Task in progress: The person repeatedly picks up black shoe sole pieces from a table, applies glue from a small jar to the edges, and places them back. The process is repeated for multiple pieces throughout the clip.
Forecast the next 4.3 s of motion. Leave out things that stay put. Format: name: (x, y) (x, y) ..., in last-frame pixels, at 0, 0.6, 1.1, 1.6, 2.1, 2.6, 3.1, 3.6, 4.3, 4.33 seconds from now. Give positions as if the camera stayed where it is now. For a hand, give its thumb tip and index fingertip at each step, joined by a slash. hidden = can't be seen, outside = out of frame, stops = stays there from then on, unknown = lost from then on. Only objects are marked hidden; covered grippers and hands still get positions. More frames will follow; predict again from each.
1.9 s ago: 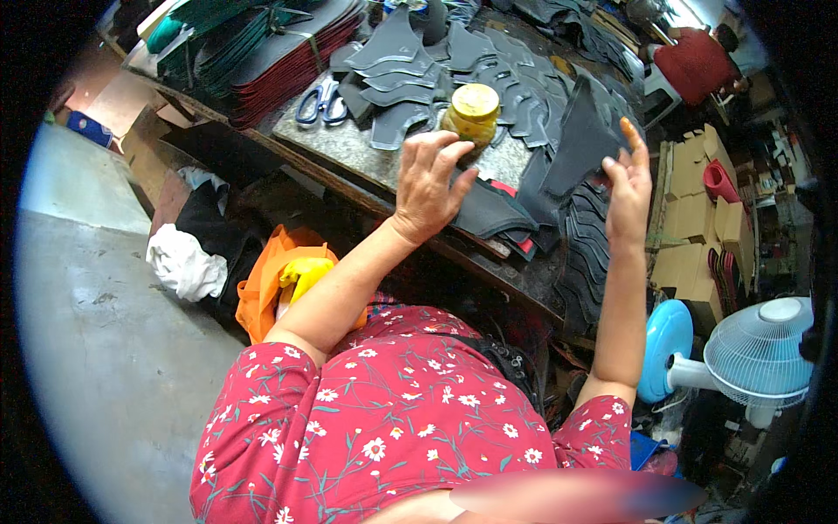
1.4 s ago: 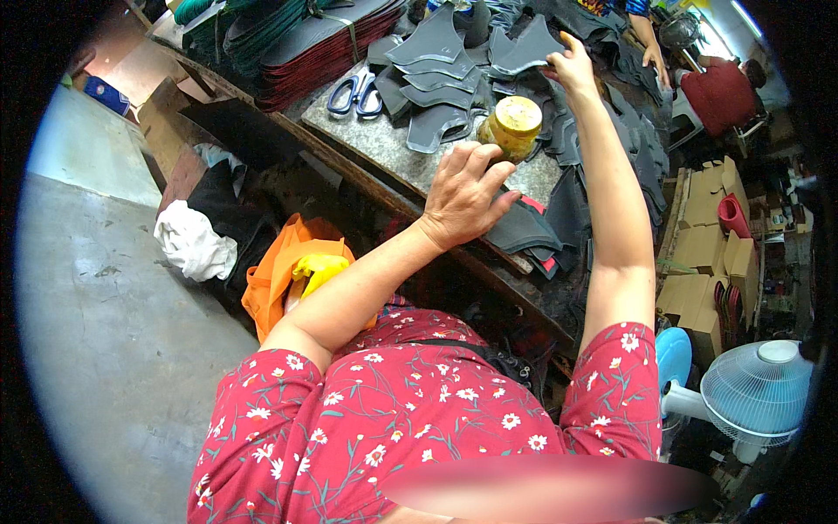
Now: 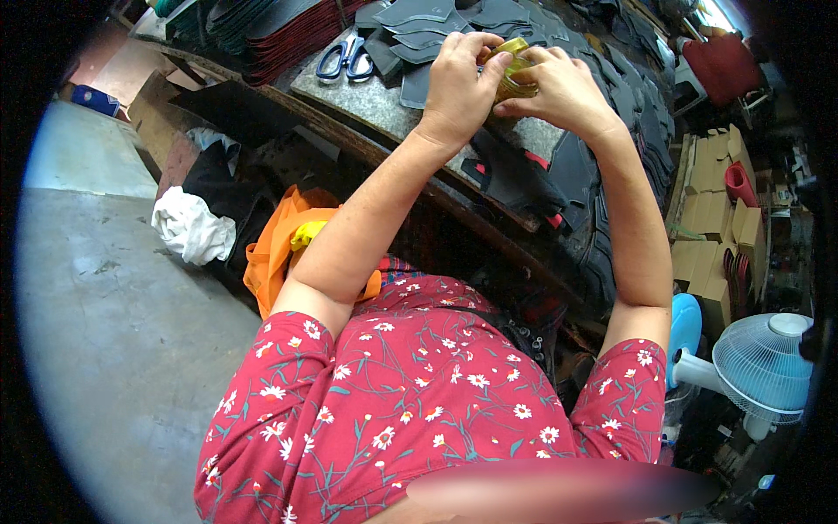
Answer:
yellow glue jar lid: (508, 48) (514, 68) stops
black shoe piece: (513, 177) (513, 177) (536, 185) (554, 152) (531, 199) (529, 182) (537, 173) (534, 157) (613, 89) (607, 94)
left hand: (507, 56)/(499, 41) (517, 175)/(541, 142) (507, 189)/(511, 163) (522, 123)/(526, 114) (523, 170)/(514, 173) (508, 156)/(482, 183) (520, 150)/(506, 174) (513, 143)/(505, 165) (520, 123)/(525, 94) (519, 114)/(525, 84)
right hand: (504, 108)/(512, 76) (617, 188)/(623, 167) (625, 230)/(634, 204) (607, 216)/(639, 168) (578, 215)/(609, 159) (585, 219)/(589, 182) (549, 236)/(574, 181) (526, 253)/(525, 209) (626, 105)/(631, 67) (624, 97)/(627, 61)

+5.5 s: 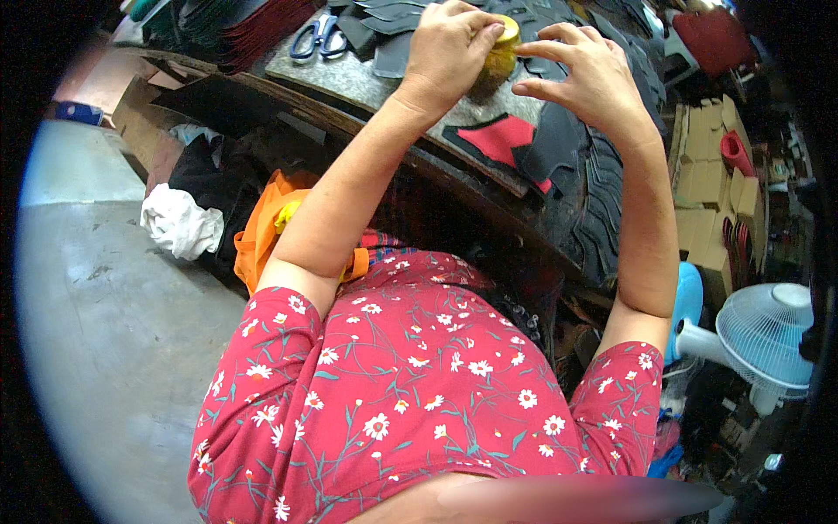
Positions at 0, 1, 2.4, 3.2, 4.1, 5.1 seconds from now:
black shoe piece: (553, 144) (576, 130) (514, 94) (545, 159) (614, 51) outside
left hand: (495, 30)/(495, 18) (555, 168)/(547, 157) (526, 136)/(532, 128) (515, 198)/(532, 185) (502, 137)/(498, 115) (506, 141)/(502, 122)
right hand: (521, 88)/(532, 52) (594, 156)/(636, 110) (550, 215)/(542, 178) (571, 174)/(609, 104) (633, 65)/(651, 39) outside

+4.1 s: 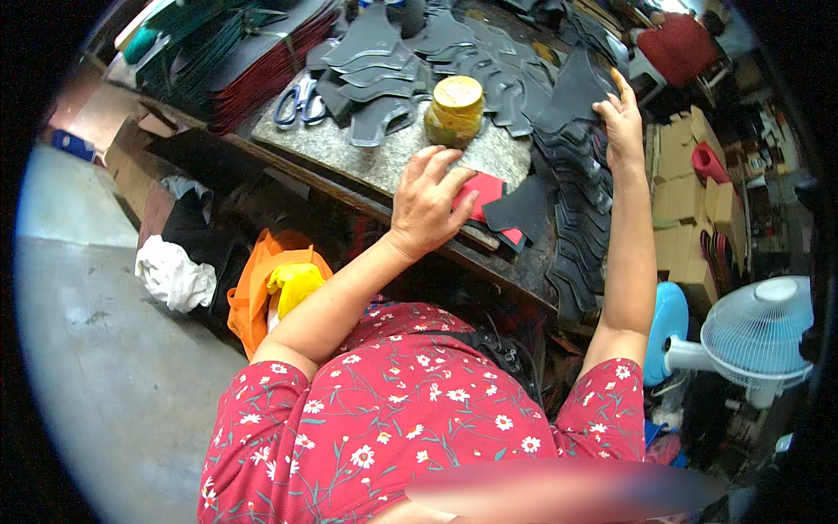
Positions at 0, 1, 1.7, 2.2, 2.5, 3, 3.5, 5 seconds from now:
yellow glue jar lid: (458, 92) (458, 92) (462, 81) (458, 75) (461, 99) stops
black shoe piece: (576, 92) (452, 27) (435, 40) hidden hidden hidden hidden hidden
black shoe piece: (520, 210) (520, 210) (520, 210) (520, 210) (520, 210) (531, 203) (532, 179) (475, 149)
left hand: (473, 193)/(468, 173) (476, 196)/(472, 179) (465, 96)/(455, 73) (454, 85)/(449, 67) (474, 132)/(476, 106) (519, 219)/(502, 196) (534, 222)/(528, 206) (499, 187)/(502, 187)
right hand: (595, 102)/(612, 72) (470, 28)/outside (515, 112)/(510, 74) (475, 127)/(490, 94) (548, 176)/(555, 137) (590, 227)/(610, 189) (553, 201)/(606, 146) (521, 260)/(502, 234)

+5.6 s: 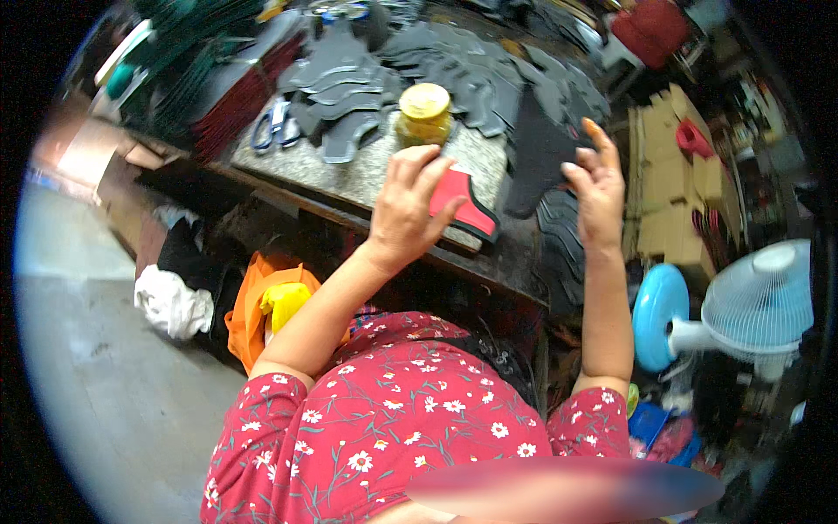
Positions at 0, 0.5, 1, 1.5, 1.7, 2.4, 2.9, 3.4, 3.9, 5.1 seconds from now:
black shoe piece: (540, 151) (456, 22) (425, 31) (401, 43) (401, 43) hidden hidden hidden hidden hidden
black shoe piece with red side: (458, 202) (458, 202) (458, 202) (458, 202) (458, 202) (458, 202) (458, 202) (447, 210) (499, 203) (442, 202)
left hand: (459, 198)/(451, 158) (458, 197)/(453, 164) (462, 202)/(455, 169) (457, 137)/(455, 99) (442, 112)/(447, 87) (431, 86)/(430, 71) (436, 153)/(429, 129) (484, 270)/(482, 255) (467, 233)/(469, 207) (435, 201)/(436, 187)
right hand: (564, 167)/(587, 122) (477, 30)/(490, 5) (441, 34)/(454, 6) (477, 45)/(476, 12) (501, 64)/(498, 24) (452, 140)/(462, 100) (486, 231)/(477, 174) (518, 207)/(530, 146) (543, 193)/(566, 134) (521, 205)/(509, 175)

